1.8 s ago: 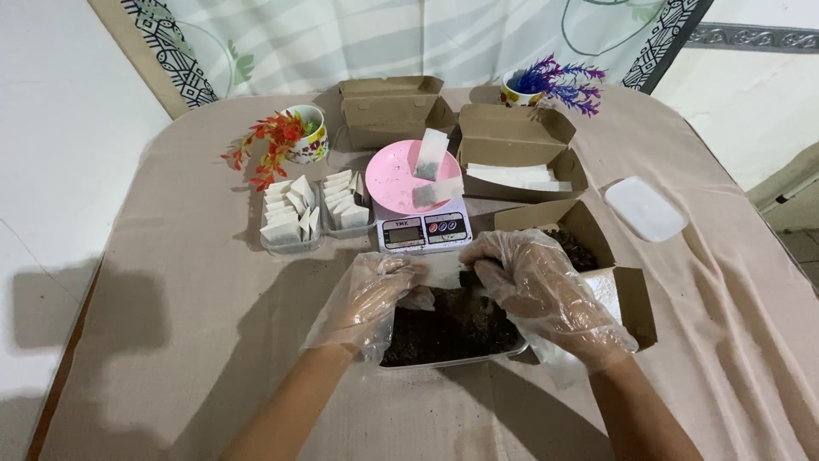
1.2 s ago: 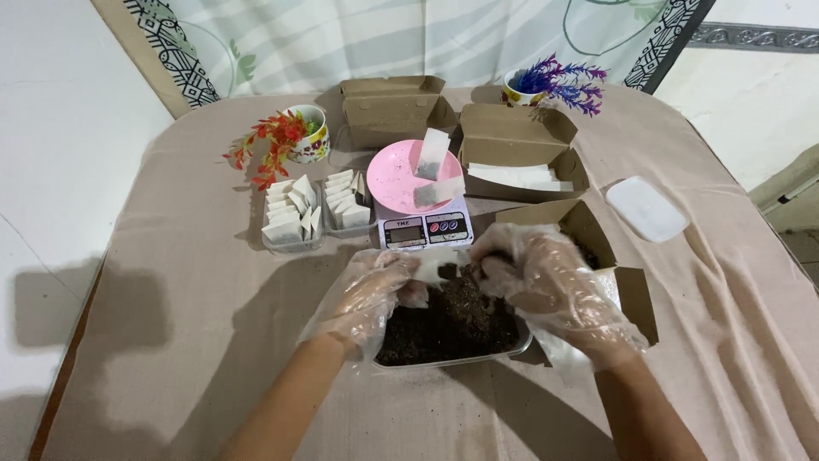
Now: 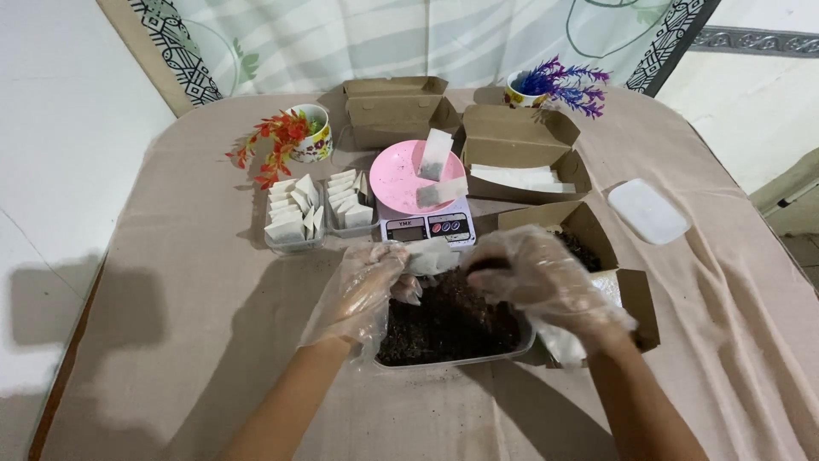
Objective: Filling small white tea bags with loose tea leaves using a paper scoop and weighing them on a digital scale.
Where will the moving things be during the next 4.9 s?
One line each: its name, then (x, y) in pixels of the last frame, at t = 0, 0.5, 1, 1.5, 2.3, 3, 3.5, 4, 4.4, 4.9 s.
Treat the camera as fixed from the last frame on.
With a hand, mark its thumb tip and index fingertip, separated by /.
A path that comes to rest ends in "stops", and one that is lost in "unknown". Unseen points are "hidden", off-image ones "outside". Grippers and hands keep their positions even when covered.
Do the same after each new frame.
white tea bag with tea leaves: (429, 259) (437, 269) (436, 265) (445, 267) (453, 252) (438, 259) (432, 253) (427, 264) (425, 261) (416, 259)
left hand: (418, 257)/(423, 269) (444, 268)/(445, 274) (413, 268)/(417, 278) (430, 276)/(444, 269) (458, 297)/(448, 281) (436, 260)/(430, 250) (438, 256)/(431, 262) (423, 251)/(413, 259) (424, 251)/(417, 260) (420, 255)/(406, 248)
right hand: (471, 278)/(463, 272) (470, 270)/(460, 262) (466, 285)/(464, 269) (454, 274)/(456, 272) (460, 261)/(450, 236) (442, 287)/(435, 276) (427, 279)/(420, 270) (419, 278)/(412, 270) (423, 285)/(415, 277) (424, 286)/(417, 279)

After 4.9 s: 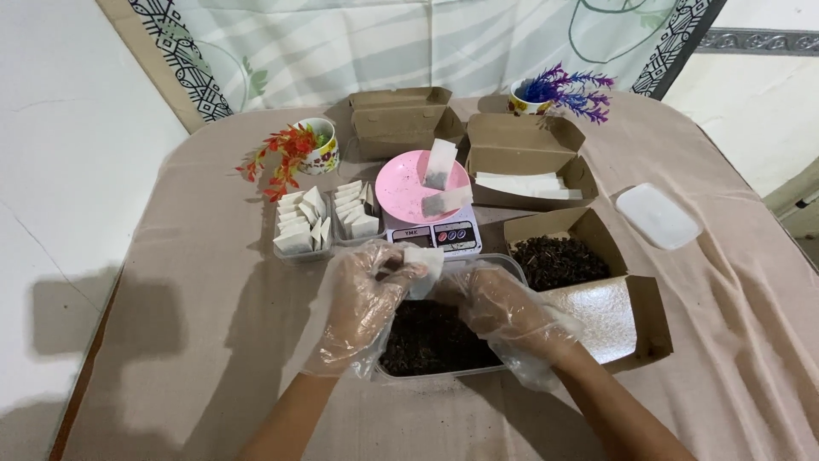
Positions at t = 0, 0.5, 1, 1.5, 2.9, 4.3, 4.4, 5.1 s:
white tea bag with tea leaves: (422, 270) (439, 280) (430, 267) (435, 261) (432, 249) (489, 255) (484, 258) (444, 249)
left hand: (427, 266)/(412, 258) (447, 286)/(440, 278) (382, 261)/(405, 248) (425, 259)/(424, 268) (452, 264)/(436, 242) (449, 268)/(424, 265) (453, 269)/(429, 265) (436, 269)/(429, 247)
right hand: (431, 297)/(424, 290) (439, 295)/(437, 282) (425, 288)/(426, 269) (448, 284)/(438, 286) (440, 258)/(441, 265) (455, 260)/(451, 260) (458, 256)/(451, 264) (492, 249)/(448, 267)

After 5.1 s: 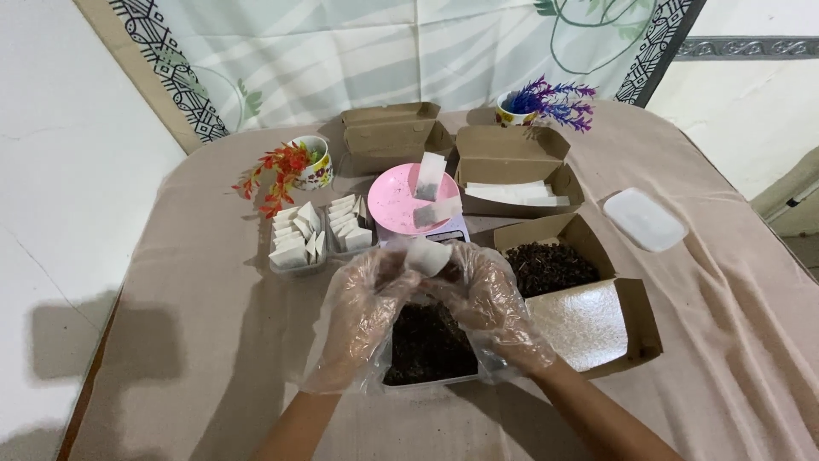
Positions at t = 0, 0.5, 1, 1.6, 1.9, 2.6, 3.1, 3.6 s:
white tea bag with tea leaves: (429, 257) (422, 269) (454, 288) (389, 183) stops
empty white tea bag: hidden hidden hidden hidden hidden hidden (488, 198) (512, 144)
folded white paper scoop: hidden hidden (409, 313) (398, 309) (391, 312) (377, 282) (374, 283) (369, 281)
left hand: (421, 277)/(414, 256) (445, 296)/(440, 279) (413, 295)/(421, 291) (403, 287)/(406, 293) (393, 288)/(400, 296) (402, 270)/(403, 287) (398, 272)/(401, 282) (399, 270)/(408, 285)
right hand: (478, 256)/(436, 275) (444, 280)/(441, 279) (453, 274)/(458, 272) (384, 198)/(397, 180) (418, 151)/(408, 162) (521, 186)/(511, 191) (523, 200)/(516, 201) (521, 141)/(520, 138)

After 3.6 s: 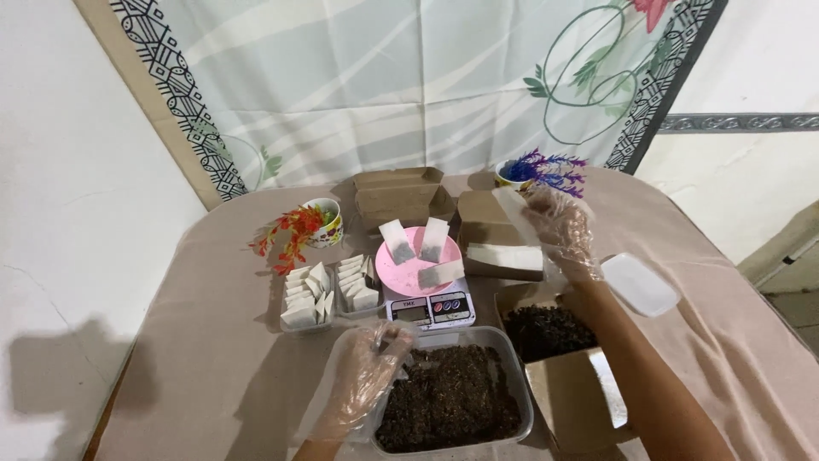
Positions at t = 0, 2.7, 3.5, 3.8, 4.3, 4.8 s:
empty white tea bag: (514, 213) (422, 327) (433, 355) (439, 359) (451, 348) (448, 327)
folded white paper scoop: (381, 342) hidden (416, 342) (424, 351) (434, 348) hidden
left hand: (410, 332)/(418, 346) (407, 346)/(415, 339) (430, 350)/(415, 357) (443, 360)/(452, 361) (435, 358)/(433, 375) (425, 349)/(426, 343)
right hand: (523, 210)/(521, 207) (442, 340)/(444, 323) (447, 336)/(445, 306) (445, 336)/(445, 336) (459, 329)/(459, 331) (466, 314)/(470, 327)

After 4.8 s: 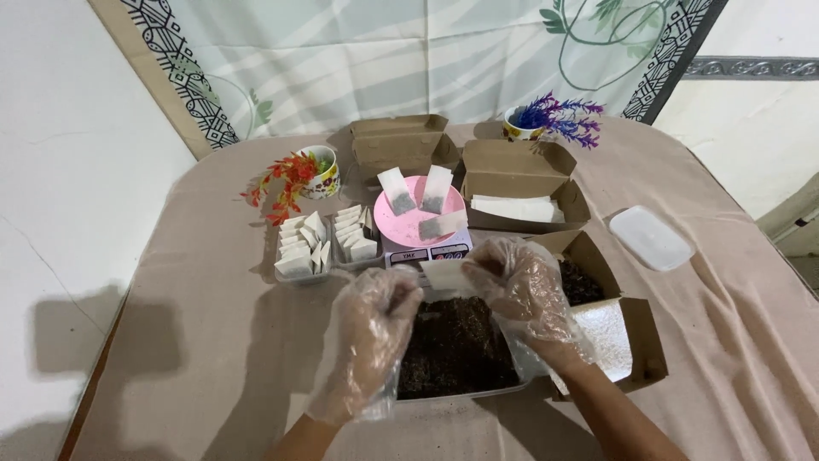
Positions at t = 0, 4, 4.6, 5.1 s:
left hand: (419, 299)/(420, 292) (422, 294)/(425, 282) stops
right hand: (464, 264)/(468, 278) (497, 283)/(428, 298) (494, 284)/(438, 295) (483, 287)/(431, 301)

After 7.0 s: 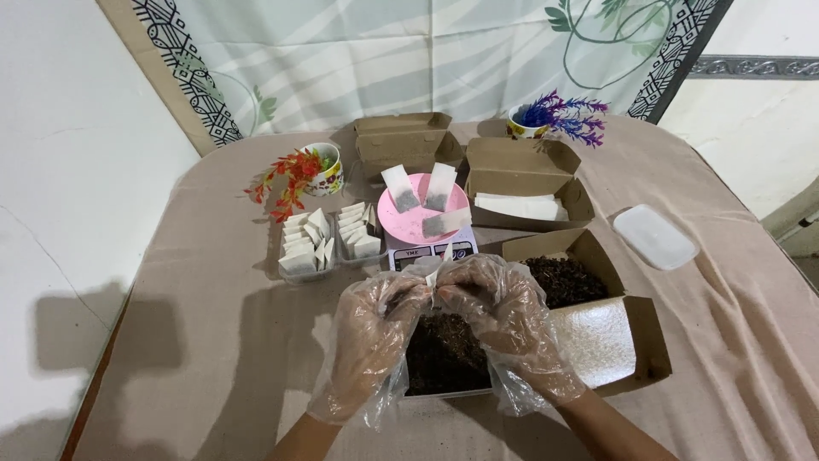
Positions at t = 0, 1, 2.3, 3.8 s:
empty white tea bag: (439, 269) (418, 284) (433, 291) (449, 278)
left hand: (431, 293)/(432, 284) (414, 304)/(416, 292) (418, 299)/(450, 299) (429, 286)/(450, 277)
right hand: (475, 285)/(447, 298) (429, 291)/(432, 295) (453, 285)/(452, 275) (447, 300)/(455, 273)

